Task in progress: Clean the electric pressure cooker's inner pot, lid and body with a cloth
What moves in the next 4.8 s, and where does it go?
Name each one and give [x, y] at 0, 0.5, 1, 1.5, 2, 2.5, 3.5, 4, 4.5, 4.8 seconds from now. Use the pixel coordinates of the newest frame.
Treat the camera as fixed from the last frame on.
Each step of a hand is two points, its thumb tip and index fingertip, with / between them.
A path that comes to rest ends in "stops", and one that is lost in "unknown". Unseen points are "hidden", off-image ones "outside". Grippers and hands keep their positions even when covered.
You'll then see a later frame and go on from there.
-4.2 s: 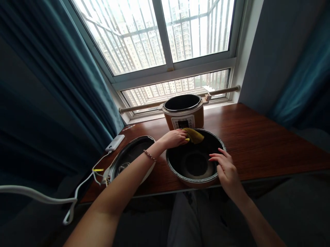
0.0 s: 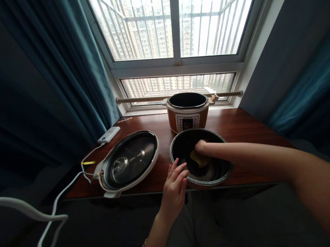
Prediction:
yellow cloth with dark trim: hidden [195, 146] [194, 172] [206, 143] [208, 142] [195, 181] [192, 137] [195, 153] [199, 171] [197, 171]
left hand: [184, 179]/[190, 172] [184, 180]/[190, 172] [184, 178]/[190, 169] [184, 179]/[191, 172] [184, 179]/[190, 170] [187, 176]/[187, 158] [181, 140]/[190, 140] unknown

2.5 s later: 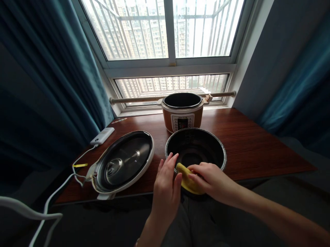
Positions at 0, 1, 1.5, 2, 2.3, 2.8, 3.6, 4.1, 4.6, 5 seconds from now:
yellow cloth with dark trim: [188, 179] [187, 137] [190, 152] [194, 170] [191, 170] [192, 153] [195, 166] [225, 141] [221, 162] [218, 175]
golden inner pot with black interior: [195, 156] [200, 155] [200, 156] [200, 156] [201, 155] [201, 155] [206, 158] [206, 158] [198, 155] [195, 155]
left hand: [180, 174]/[180, 157] [176, 140]/[185, 139] unknown
right hand: [191, 174]/[190, 178] [215, 169]/[212, 177] [215, 168]/[213, 177] [215, 169]/[213, 177] [215, 168]/[213, 177] [215, 168]/[213, 177] [207, 165]/[199, 158] [228, 133]/[224, 132] unknown

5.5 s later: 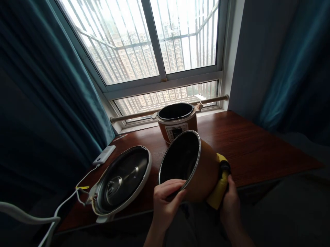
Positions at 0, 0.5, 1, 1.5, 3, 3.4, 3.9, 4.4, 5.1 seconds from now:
yellow cloth with dark trim: [221, 180] [217, 172] [214, 163] [206, 153] [206, 154] [207, 154] [205, 148] [208, 148] [189, 142]
golden inner pot with black interior: [190, 167] [199, 162] [194, 162] [192, 164] [191, 165] [192, 166] [196, 168] [198, 170] [198, 170]
left hand: [185, 190]/[188, 187] [186, 192]/[185, 186] [179, 193]/[178, 188] [186, 195]/[187, 191] [193, 200]/[196, 187] [199, 206]/[201, 197] [200, 206]/[204, 196] [201, 207]/[205, 197] [218, 208]/[215, 193]

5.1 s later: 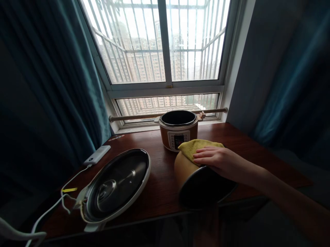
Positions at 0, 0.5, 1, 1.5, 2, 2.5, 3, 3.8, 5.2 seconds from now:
yellow cloth with dark trim: [197, 149] [205, 148] [208, 147] [213, 164] [179, 182] [177, 185] [184, 179] [188, 179] [208, 175]
golden inner pot with black interior: [203, 178] [213, 181] [213, 175] [210, 172] [207, 170] [209, 169] [208, 162] [209, 161] [213, 145]
left hand: [219, 221]/[216, 204] [214, 166]/[215, 149] [217, 156]/[213, 143] [227, 189]/[225, 171] [194, 196]/[182, 184] [194, 201]/[182, 189] [198, 192]/[188, 181] [195, 186]/[183, 175] [215, 186]/[214, 173]
right hand: [207, 163]/[192, 163] [222, 166]/[218, 174] [236, 186]/[226, 180] [231, 189]/[224, 186] [224, 186]/[217, 185] [231, 178]/[222, 172] [222, 194]/[216, 190] [230, 194]/[233, 179] [234, 181]/[223, 168]

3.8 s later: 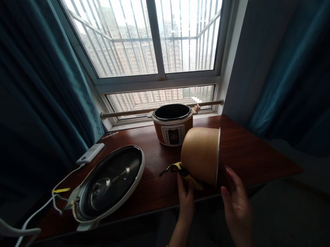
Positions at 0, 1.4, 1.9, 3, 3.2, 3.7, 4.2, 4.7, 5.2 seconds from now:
yellow cloth with dark trim: [182, 174] [202, 169] [195, 169] [189, 171] [188, 170] [191, 170] [216, 180] [190, 151] [179, 184]
golden inner pot with black interior: [201, 156] [205, 139] [205, 136] [206, 152] [211, 154] [212, 167] [210, 172] [208, 176] [207, 176]
left hand: [189, 180]/[178, 170] [209, 179]/[208, 166] [192, 168]/[190, 161] [190, 171]/[189, 165] [190, 173]/[189, 165] [194, 190]/[196, 172] [217, 207]/[222, 188] [191, 150]/[194, 146] [177, 183]/[176, 175]
right hand: [222, 188]/[225, 172] [226, 175]/[215, 162] [218, 151]/[213, 150] [221, 146]/[216, 149] [231, 150]/[227, 152] [240, 173]/[236, 168] unknown

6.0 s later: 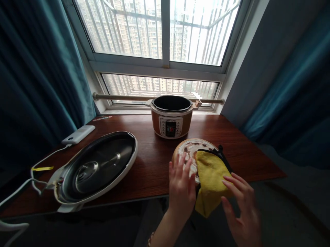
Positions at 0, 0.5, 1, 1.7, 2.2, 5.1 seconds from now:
yellow cloth with dark trim: [211, 180] [221, 166] [191, 145] [230, 166] [212, 180] [201, 144]
left hand: [194, 176]/[193, 160] [185, 172]/[174, 159] stops
right hand: [221, 198]/[221, 185] [220, 165]/[221, 153] [188, 147]/[182, 140] [225, 159]/[220, 157] [201, 197]/[199, 181] [206, 149]/[205, 146]

